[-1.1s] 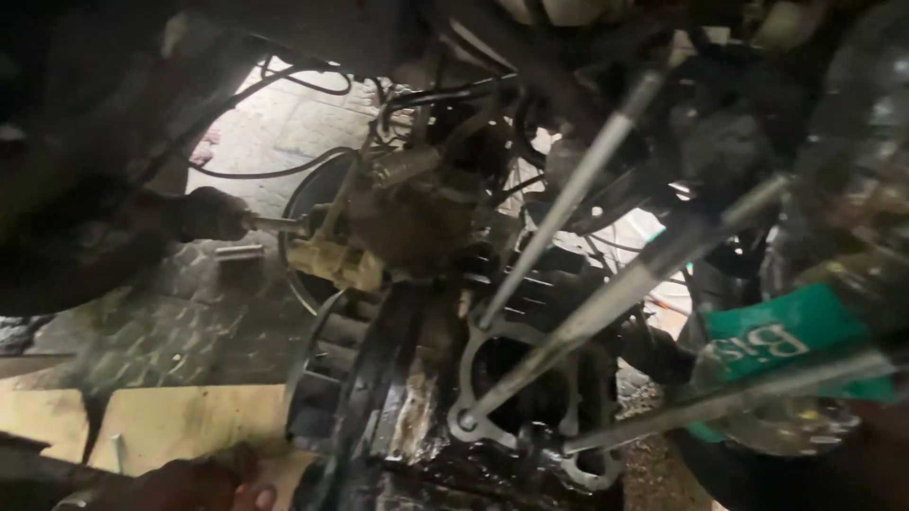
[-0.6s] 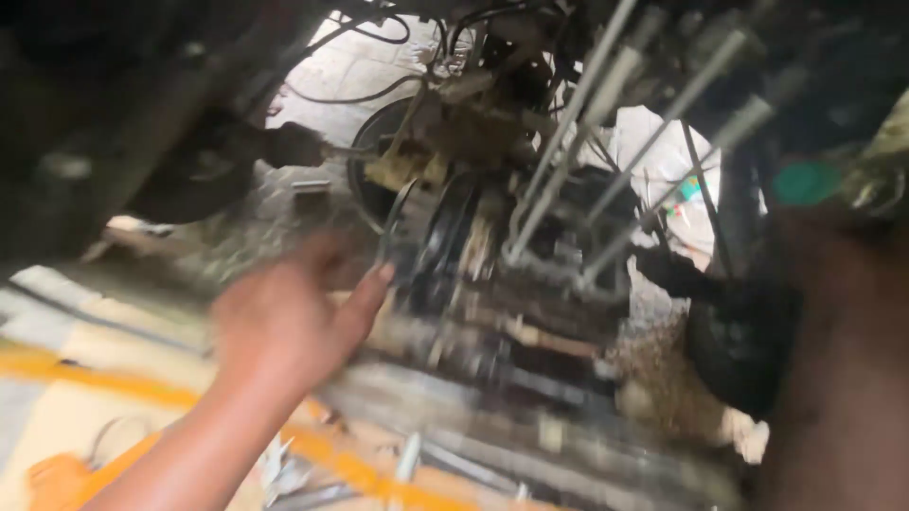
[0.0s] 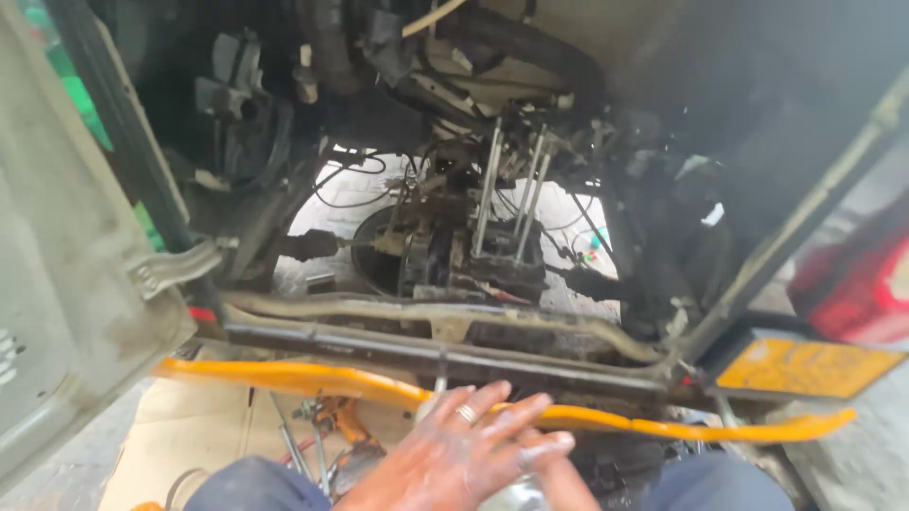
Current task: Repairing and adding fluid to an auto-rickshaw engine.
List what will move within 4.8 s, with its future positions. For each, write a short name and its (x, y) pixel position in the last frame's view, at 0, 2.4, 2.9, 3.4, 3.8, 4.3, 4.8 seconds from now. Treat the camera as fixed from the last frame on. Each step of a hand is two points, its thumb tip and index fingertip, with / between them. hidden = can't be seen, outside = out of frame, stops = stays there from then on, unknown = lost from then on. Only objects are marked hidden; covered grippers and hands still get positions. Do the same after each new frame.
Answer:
red-handled pliers: hidden outside (247, 507) outside (345, 453) (440, 502) outside
clear plastic bottle: (511, 495) hidden hidden hidden hidden outside outside
teal bottle cap: hidden hidden hidden hidden (285, 466) (406, 508) (386, 453)
left hand: (503, 481)/(555, 436) outside outside outside outside/(371, 510) (398, 503)/(410, 475) (383, 462)/(380, 429)

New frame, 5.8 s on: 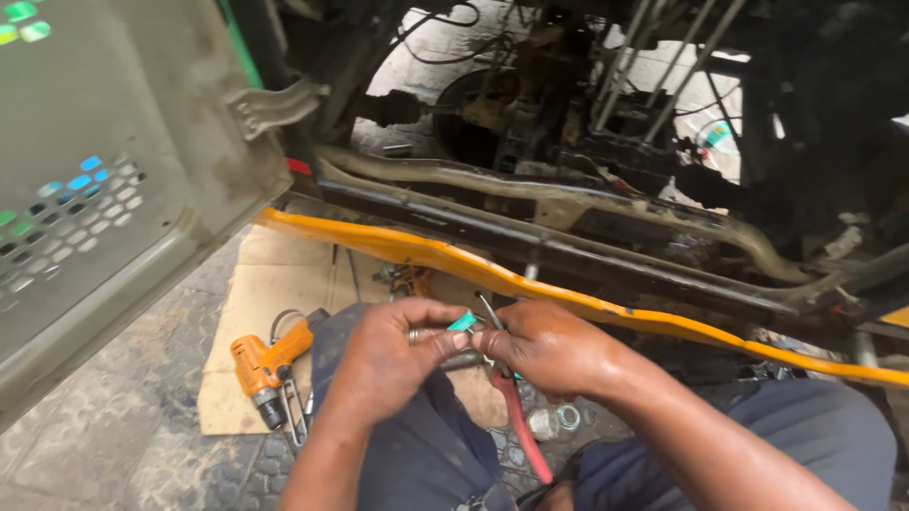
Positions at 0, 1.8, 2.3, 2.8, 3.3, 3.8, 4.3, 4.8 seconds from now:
red-handled pliers: (500, 372) hidden hidden (377, 335) stops
teal bottle cap: (462, 322) hidden (594, 364) outside hidden hidden hidden hidden
bottle of yellow-green liquid: hidden outside outside outside (791, 395) (728, 381) (702, 364) (810, 352)
teal bottle cap: hidden hidden outside outside (869, 384) (795, 314) (729, 294) (874, 280)
right hand: (475, 339)/(496, 361) outside outside outside (829, 392)/(868, 356) (839, 390)/(788, 341) (683, 347)/(692, 311) (878, 341)/(872, 315)

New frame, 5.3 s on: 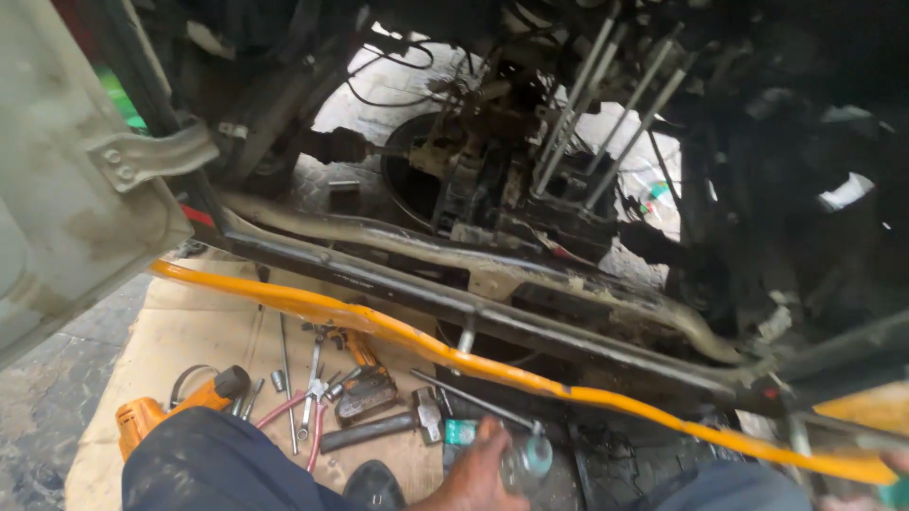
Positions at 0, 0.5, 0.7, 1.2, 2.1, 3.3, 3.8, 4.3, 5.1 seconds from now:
clear plastic bottle: (523, 461) (527, 506) (524, 501) (526, 494) (525, 494) (528, 485) (533, 482) (560, 436) (495, 507)
bottle of yellow-green liquid: outside outside outside (652, 506) (646, 490) (645, 487) (651, 491) outside (527, 444)
teal bottle cap: (730, 419) (654, 430) (622, 435) (617, 433) (619, 426) (624, 424) (627, 427) (642, 382) (560, 420)
left hand: (520, 497)/(514, 433) outside/(520, 422) outside/(514, 438) outside/(518, 428) outside/(519, 426) outside/(523, 412) outside/(530, 416) (590, 508)/(556, 380) outside/(495, 463)
right hand: (728, 420)/(728, 381) outside/(645, 481) outside/(618, 489) outside/(614, 488) outside/(613, 467) outside/(617, 474) outside/(617, 476) (644, 455)/(644, 429) (518, 440)/(541, 421)

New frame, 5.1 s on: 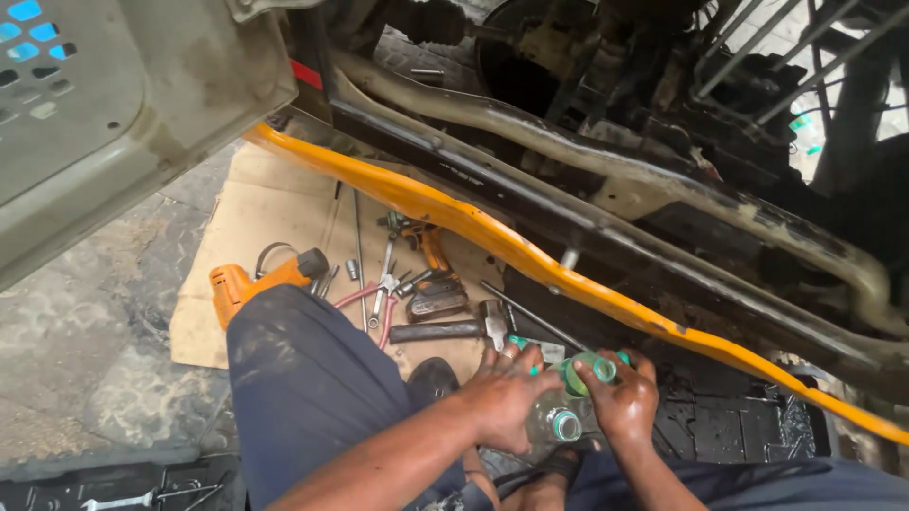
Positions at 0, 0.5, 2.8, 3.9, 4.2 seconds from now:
clear plastic bottle: (551, 423) (556, 404) hidden (612, 430) (614, 431)
bottle of yellow-green liquid: (584, 373) (582, 364) (600, 388) (570, 372) (569, 373)
teal bottle cap: (622, 358) hidden hidden (618, 380) hidden
left hand: (519, 447)/(556, 384) (543, 441)/(562, 373) (592, 409)/(602, 397) (584, 449)/(614, 400) (585, 451)/(617, 398)
right hand: (575, 368)/(601, 355) (578, 380)/(610, 356) (629, 392)/(649, 395) (621, 386)/(624, 370) (621, 388)/(625, 371)

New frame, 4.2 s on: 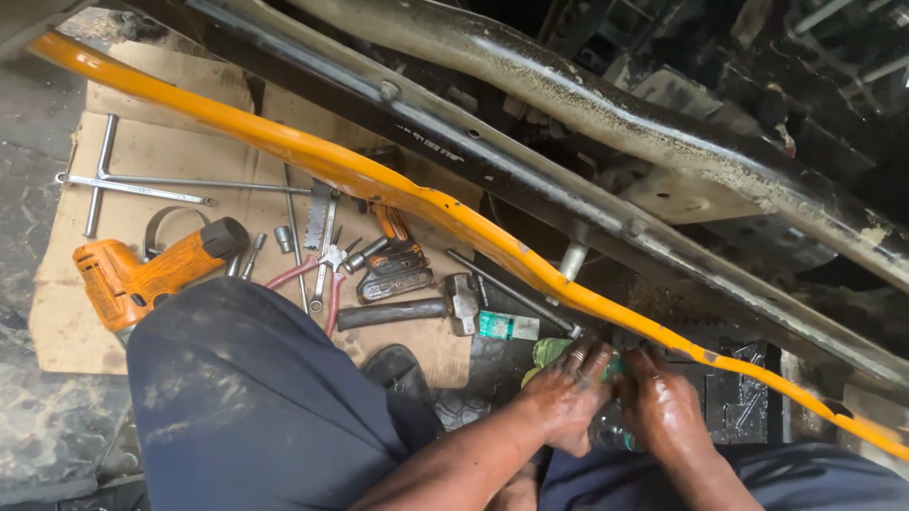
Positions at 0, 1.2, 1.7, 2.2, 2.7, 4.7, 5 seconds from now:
clear plastic bottle: (611, 426) hidden (561, 366) (564, 389) stops
bottle of yellow-green liquid: (561, 356) (571, 357) (608, 363) (632, 376) (629, 352) (697, 329) (697, 329)
left hand: (576, 444)/(614, 385) (577, 421)/(596, 362) (564, 403)/(571, 344) (586, 429)/(589, 342) (631, 343)/(643, 304) outside outside
right hand: (622, 378)/(627, 358) (608, 360)/(624, 348) (622, 374)/(637, 353) (634, 380)/(646, 349) (623, 371)/(631, 359) outside outside

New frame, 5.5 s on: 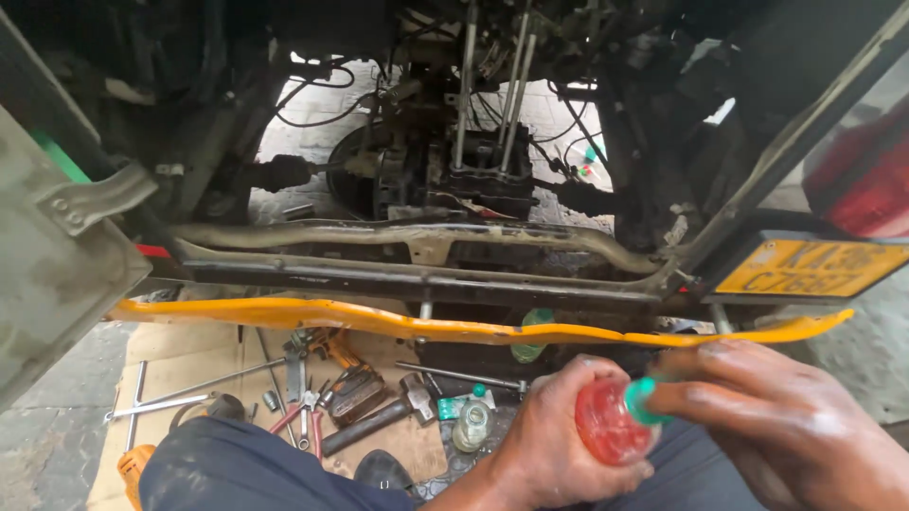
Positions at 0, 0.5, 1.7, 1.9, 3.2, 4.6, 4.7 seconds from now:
clear plastic bottle: (472, 426) (472, 426) (496, 416) (503, 404) (502, 395) (492, 392) (492, 393)
bottle of red liquid: (615, 420) (590, 407) (710, 442) (720, 445) (646, 417) (667, 401) (667, 402)
teal bottle cap: (643, 400) (723, 343) (720, 410) (720, 415) hidden hidden hidden
left hand: (649, 468)/(621, 384) (625, 468)/(600, 375) (509, 443)/(495, 392) (520, 430)/(501, 378) (511, 416)/(503, 361) (504, 420)/(496, 362) (504, 419)/(495, 363)
right hand: (691, 430)/(656, 395) (717, 410)/(697, 381) unknown

